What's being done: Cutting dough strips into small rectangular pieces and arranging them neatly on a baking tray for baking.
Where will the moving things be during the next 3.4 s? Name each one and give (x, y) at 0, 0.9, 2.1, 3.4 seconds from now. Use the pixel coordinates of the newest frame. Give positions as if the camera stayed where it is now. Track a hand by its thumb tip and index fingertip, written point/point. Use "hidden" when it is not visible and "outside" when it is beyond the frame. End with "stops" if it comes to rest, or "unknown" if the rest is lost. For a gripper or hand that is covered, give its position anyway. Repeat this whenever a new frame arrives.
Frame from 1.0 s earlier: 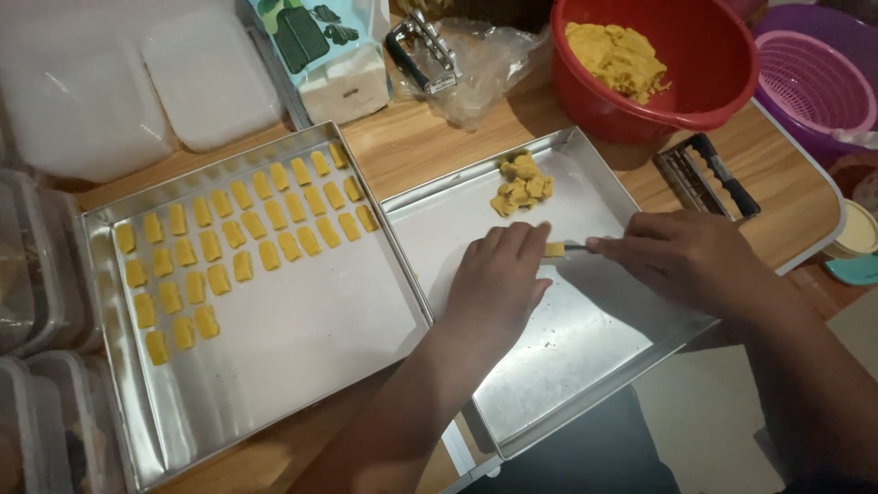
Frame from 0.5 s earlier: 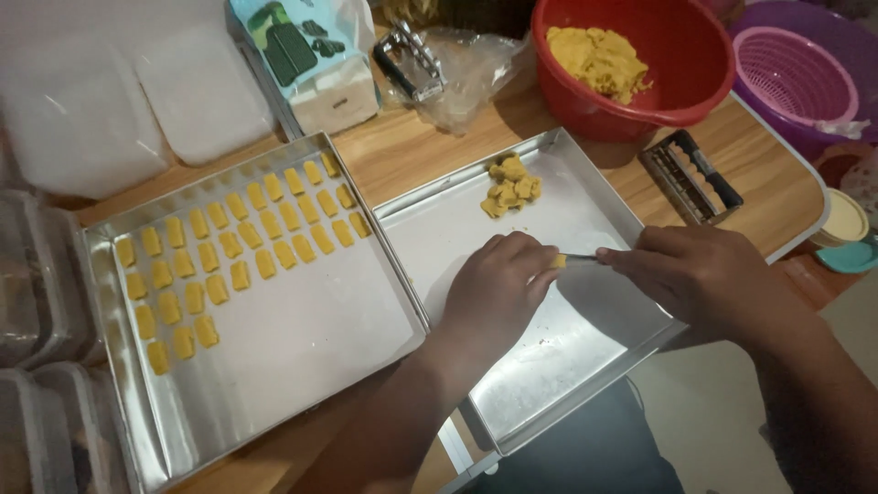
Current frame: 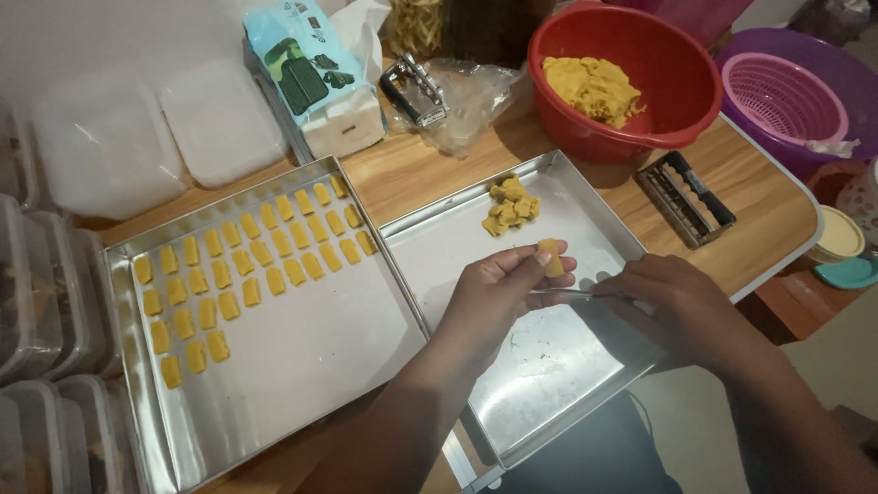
metal spoon: (583, 291) (608, 300) (601, 301) (601, 301)
small rectangular yellow dough piece: (550, 257) (569, 255) (577, 271) (607, 316)
left hand: (550, 254)/(562, 244) (528, 257)/(569, 247) (582, 277)/(586, 263) (603, 309)/(608, 262)
right hand: (607, 308)/(589, 295) (599, 285)/(603, 252) (622, 285)/(617, 258) (611, 327)/(607, 306)

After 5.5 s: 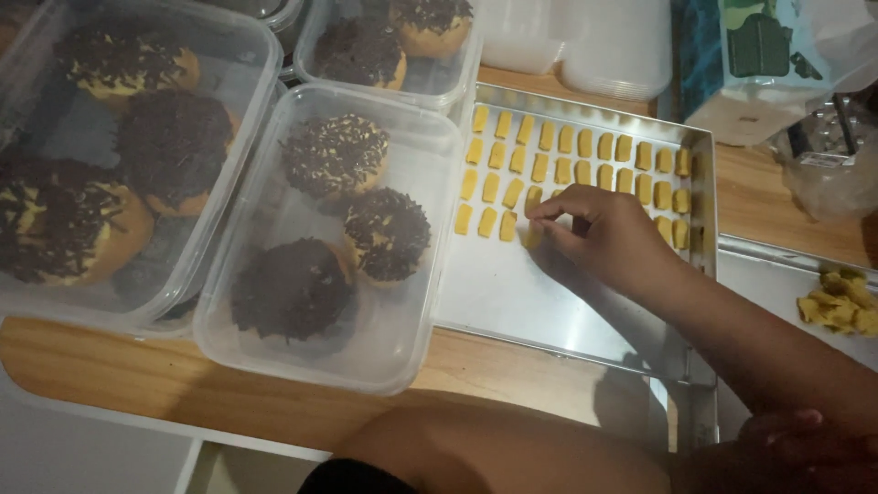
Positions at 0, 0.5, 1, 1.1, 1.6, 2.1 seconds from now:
right hand: (545, 225)/(531, 213) (560, 224)/(554, 216) outside outside outside (873, 458)/(857, 431)

